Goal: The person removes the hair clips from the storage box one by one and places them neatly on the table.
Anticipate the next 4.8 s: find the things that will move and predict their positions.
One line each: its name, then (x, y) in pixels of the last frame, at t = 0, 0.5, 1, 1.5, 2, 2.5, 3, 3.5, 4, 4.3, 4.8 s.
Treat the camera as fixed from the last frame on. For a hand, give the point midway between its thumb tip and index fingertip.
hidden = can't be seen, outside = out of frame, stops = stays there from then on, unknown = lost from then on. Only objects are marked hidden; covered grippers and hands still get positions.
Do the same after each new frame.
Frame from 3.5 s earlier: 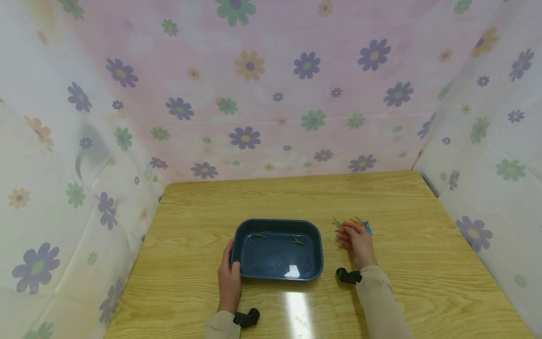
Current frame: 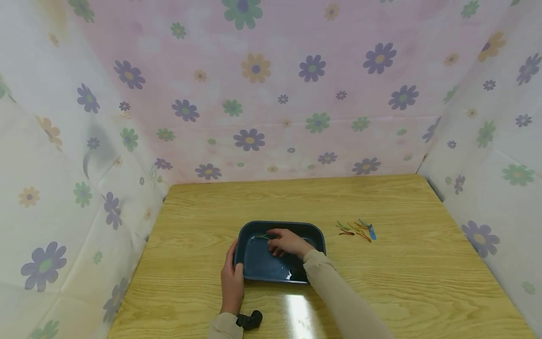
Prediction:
yellow hair clip: (263, 236) (263, 236) (261, 238) (255, 242) (253, 243) (252, 245) (249, 246) (255, 244) (264, 240) (269, 239) (274, 234)
right hand: (272, 238) (268, 240) (265, 242) (261, 242) (259, 247) (259, 248) (259, 251) (264, 251) (269, 246) (272, 241) (276, 235)

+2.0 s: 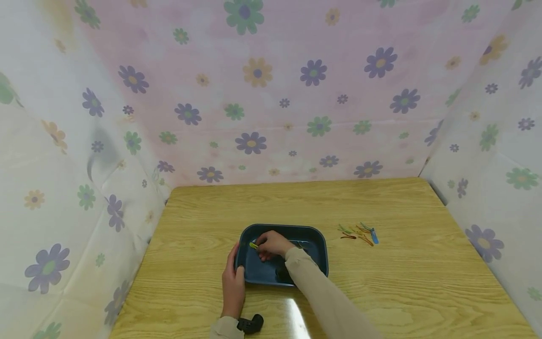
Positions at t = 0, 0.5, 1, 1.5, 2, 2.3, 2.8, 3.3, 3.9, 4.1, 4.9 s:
yellow hair clip: (254, 246) (254, 248) (250, 248) (257, 246) (265, 243) (270, 242) (275, 237) (285, 233) (299, 232) (299, 232) (320, 232)
right hand: (260, 250) (260, 251) (260, 254) (265, 254) (270, 248) (273, 244) (277, 238) (288, 232) (302, 227) (304, 228) (327, 228)

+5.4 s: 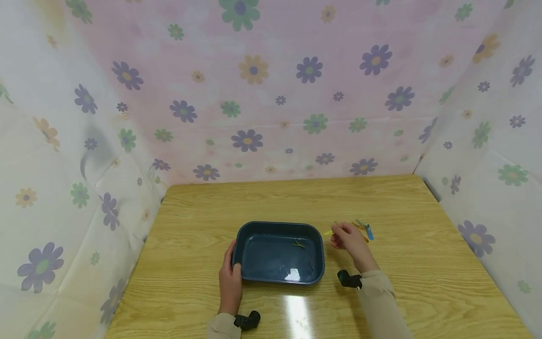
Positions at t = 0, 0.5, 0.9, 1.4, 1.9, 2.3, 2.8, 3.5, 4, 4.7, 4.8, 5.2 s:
yellow hair clip: (329, 232) (334, 238) (340, 244) (342, 242) (344, 241) (349, 239) (354, 238) (358, 237) stops
right hand: (338, 231) (343, 237) (347, 243) (352, 242) (355, 240) (358, 239) (361, 239) (366, 238) stops

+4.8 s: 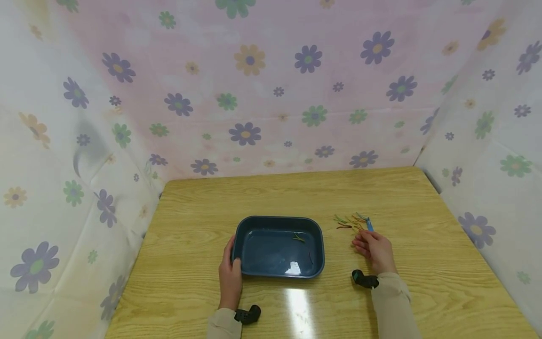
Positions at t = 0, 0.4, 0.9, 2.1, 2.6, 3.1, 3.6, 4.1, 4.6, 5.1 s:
right hand: (367, 232) (369, 232) (371, 232) (365, 231) (353, 232) (339, 227) (323, 223) (305, 225) (300, 234) (302, 239)

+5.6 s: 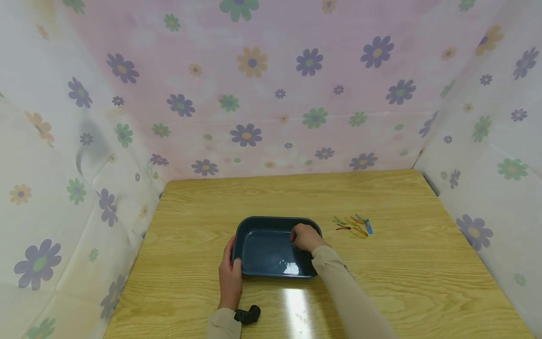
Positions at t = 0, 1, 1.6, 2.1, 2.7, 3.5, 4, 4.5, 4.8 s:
yellow-green hair clip: (293, 241) (286, 236) (293, 234) (305, 229) (328, 224) (347, 232) (344, 235) (343, 237) hidden
right hand: (299, 244) (291, 238) (295, 232) (306, 226) (330, 220) (353, 230) (353, 232) (353, 232) (347, 229)

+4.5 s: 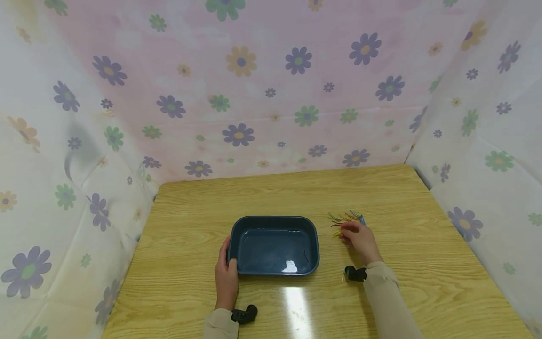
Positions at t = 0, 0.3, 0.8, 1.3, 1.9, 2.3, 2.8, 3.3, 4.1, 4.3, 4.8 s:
dark purple hair clip: (307, 257) (307, 257) (307, 257) (307, 257) (303, 256) (300, 255) (295, 254) (290, 251) (287, 248) (286, 247) (286, 241)
right hand: (347, 229) (341, 226) (319, 229) (304, 236) (294, 247) (298, 253) (301, 254) (300, 252) (296, 247) (296, 246) (292, 237)

